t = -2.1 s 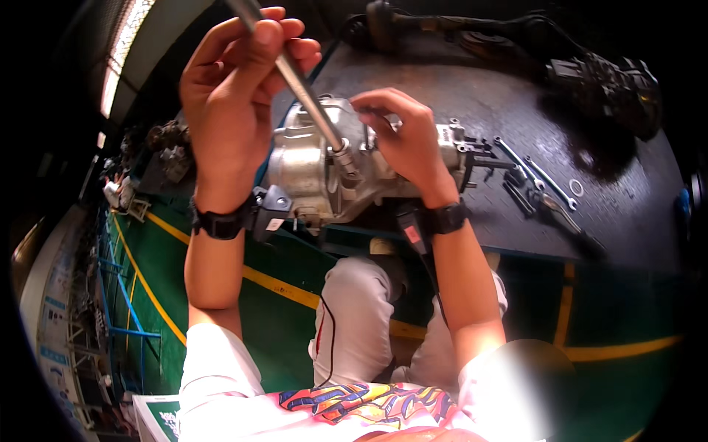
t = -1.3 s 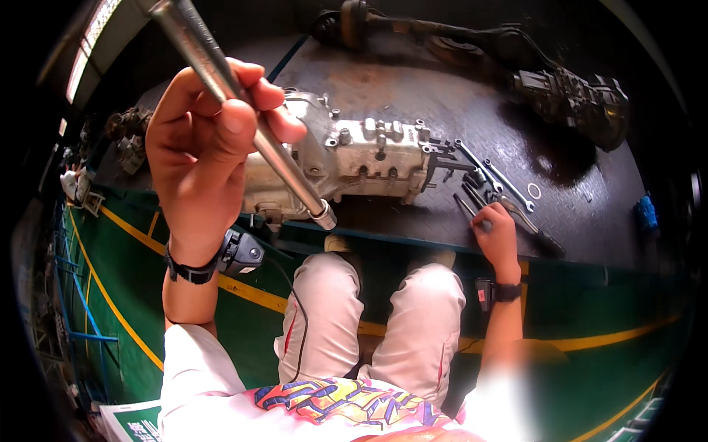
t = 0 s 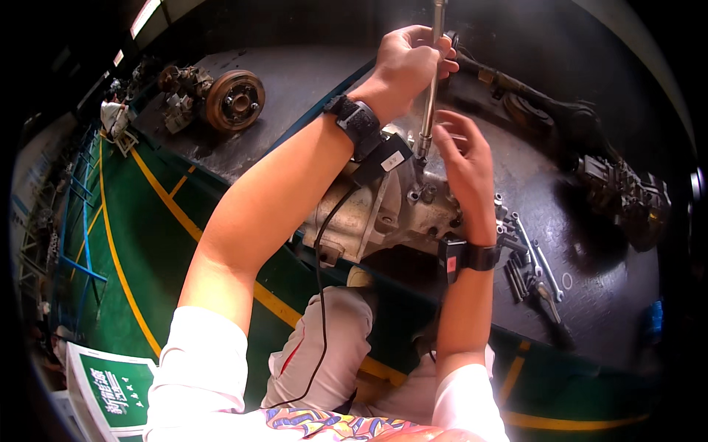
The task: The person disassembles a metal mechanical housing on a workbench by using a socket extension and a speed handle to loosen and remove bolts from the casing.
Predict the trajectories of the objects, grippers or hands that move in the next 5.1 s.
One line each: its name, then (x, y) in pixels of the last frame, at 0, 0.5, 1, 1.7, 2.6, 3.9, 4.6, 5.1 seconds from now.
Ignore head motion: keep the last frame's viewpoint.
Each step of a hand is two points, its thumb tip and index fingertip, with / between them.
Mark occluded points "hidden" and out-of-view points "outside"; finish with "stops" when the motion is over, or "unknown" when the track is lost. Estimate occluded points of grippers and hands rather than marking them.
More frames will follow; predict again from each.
left hand: (448, 43)/(448, 46) (457, 48)/(459, 50) (446, 87)/(446, 84) (462, 84)/(473, 89) (458, 61)/(459, 63) (452, 55)/(464, 60) (472, 69)/(467, 69) (468, 67)/(460, 69)
right hand: (435, 130)/(439, 118) (422, 136)/(425, 125) (419, 137)/(420, 123) (418, 139)/(420, 118) (418, 137)/(416, 120) (417, 146)/(419, 123) (437, 133)/(437, 116) (442, 131)/(437, 113)

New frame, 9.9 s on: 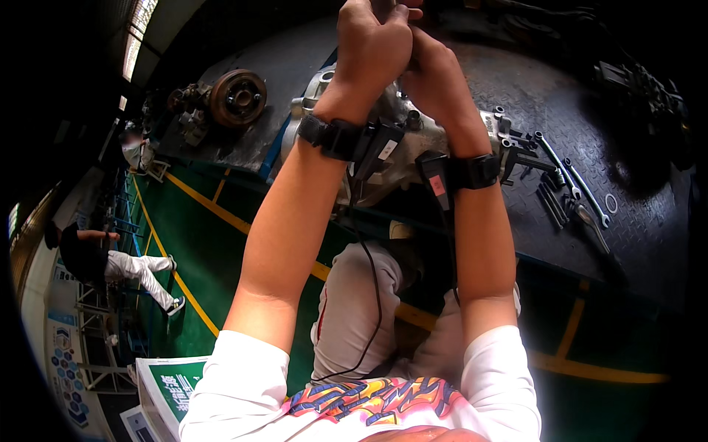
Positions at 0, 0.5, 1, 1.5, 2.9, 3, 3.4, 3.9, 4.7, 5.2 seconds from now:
steel socket extension bar: hidden hidden hidden hidden (380, 48) (377, 53) outside outside outside (351, 2)
long dark bolt: hidden hidden hidden hidden (408, 104) (405, 100) (429, 85) (470, 64) (551, 215) (557, 211)
left hand: (407, 3)/outside outside outside (405, 1)/outside outside outside outside outside outside outside
right hand: (398, 58)/(393, 41) (398, 58)/(399, 46) (393, 59)/(393, 32) (391, 62)/(392, 38) (402, 87)/(402, 54) (398, 85)/(397, 44) (420, 81)/(395, 51) (482, 32)/(475, 5) (555, 231)/(557, 228) (558, 225)/(558, 220)

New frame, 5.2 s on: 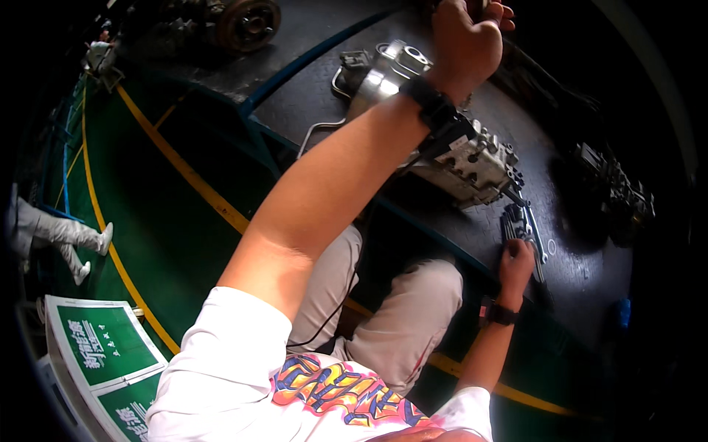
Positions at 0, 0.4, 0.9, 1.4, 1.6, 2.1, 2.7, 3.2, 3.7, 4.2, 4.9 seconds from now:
steel socket extension bar: (476, 17) (496, 61) (496, 146) (528, 99) (518, 102) (506, 94) (508, 106) (510, 116) (506, 128) (493, 122) (504, 123)
ratchet wrench with black grip: (538, 271) (538, 271) (538, 271) (538, 271) (538, 271) (538, 271) (538, 271) (538, 271) (538, 271) (537, 273) (622, 119)
left hand: (496, 9)/(498, 6) outside (530, 107)/(538, 104) (529, 116)/(542, 99) (523, 114)/(535, 94) (516, 105)/(520, 86) (508, 111)/(512, 99) (510, 125)/(522, 127) (498, 134)/(490, 153) (495, 126)/(489, 137) (504, 134)/(490, 139)
right hand: (507, 247)/(508, 244) (504, 246)/(507, 234) (491, 223)/(501, 178) (478, 161)/(476, 138) (476, 152)/(475, 131) (479, 151)/(475, 131) (471, 151)/(474, 141) (470, 157)/(474, 148) (534, 242)/(543, 225) (534, 300)/(541, 297) (632, 193)/(640, 168)

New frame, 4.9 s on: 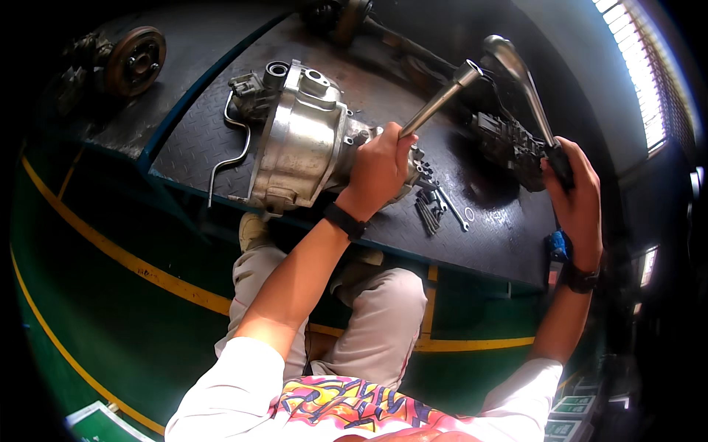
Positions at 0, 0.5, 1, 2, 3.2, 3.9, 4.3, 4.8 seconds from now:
steel socket extension bar: (413, 126) (418, 126) (419, 122) (461, 93) (420, 95) (448, 116) (451, 119) (437, 114)
ratchet wrench with black grip: (535, 108) (531, 113) (529, 122) (532, 123) (531, 131) (553, 175) (554, 164) (540, 139)
left hand: (414, 136)/(400, 143) (413, 137)/(402, 144) (418, 130)/(406, 141) (487, 82)/(480, 83) (439, 111)/(448, 109) (448, 129)/(461, 129) (441, 128)/(452, 129) (441, 129)/(442, 133)
right hand: (548, 165)/(554, 143) (553, 170)/(557, 140) (548, 183)/(553, 148) (549, 194)/(550, 150) (526, 158)/(536, 114) (534, 197)/(548, 158) (542, 184)/(554, 148) (537, 148)/(544, 118)

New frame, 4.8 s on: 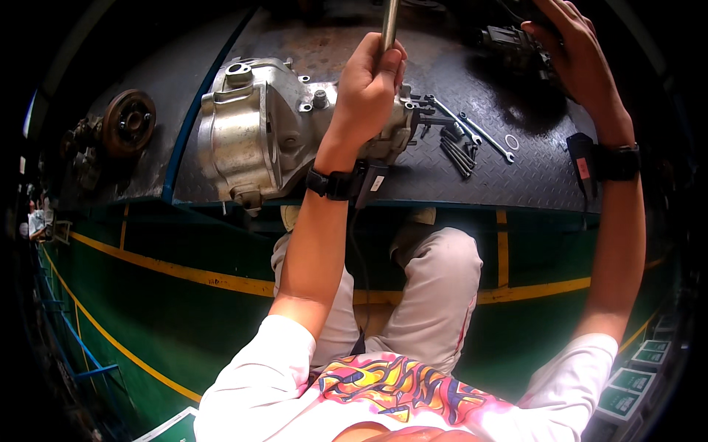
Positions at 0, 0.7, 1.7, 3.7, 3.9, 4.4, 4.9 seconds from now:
steel socket extension bar: (388, 39) (420, 51) (415, 51) (254, 108) (318, 121) (284, 142) (386, 198)
ratchet wrench with black grip: (520, 11) (539, 39) outside (497, 157) (498, 171) stops
left hand: (402, 52)/(407, 57) (417, 65)/(425, 73) (407, 73)/(416, 71) (245, 118)/(301, 121) (285, 120)/(344, 131) (196, 193)/(283, 224) (282, 91)/(359, 113)
right hand: (536, 32)/outside (570, 110)/(555, 59) (571, 63)/(560, 13) (504, 178)/(512, 162) (434, 194)/(422, 169) (360, 274)/(365, 257) (416, 279)/(412, 276)

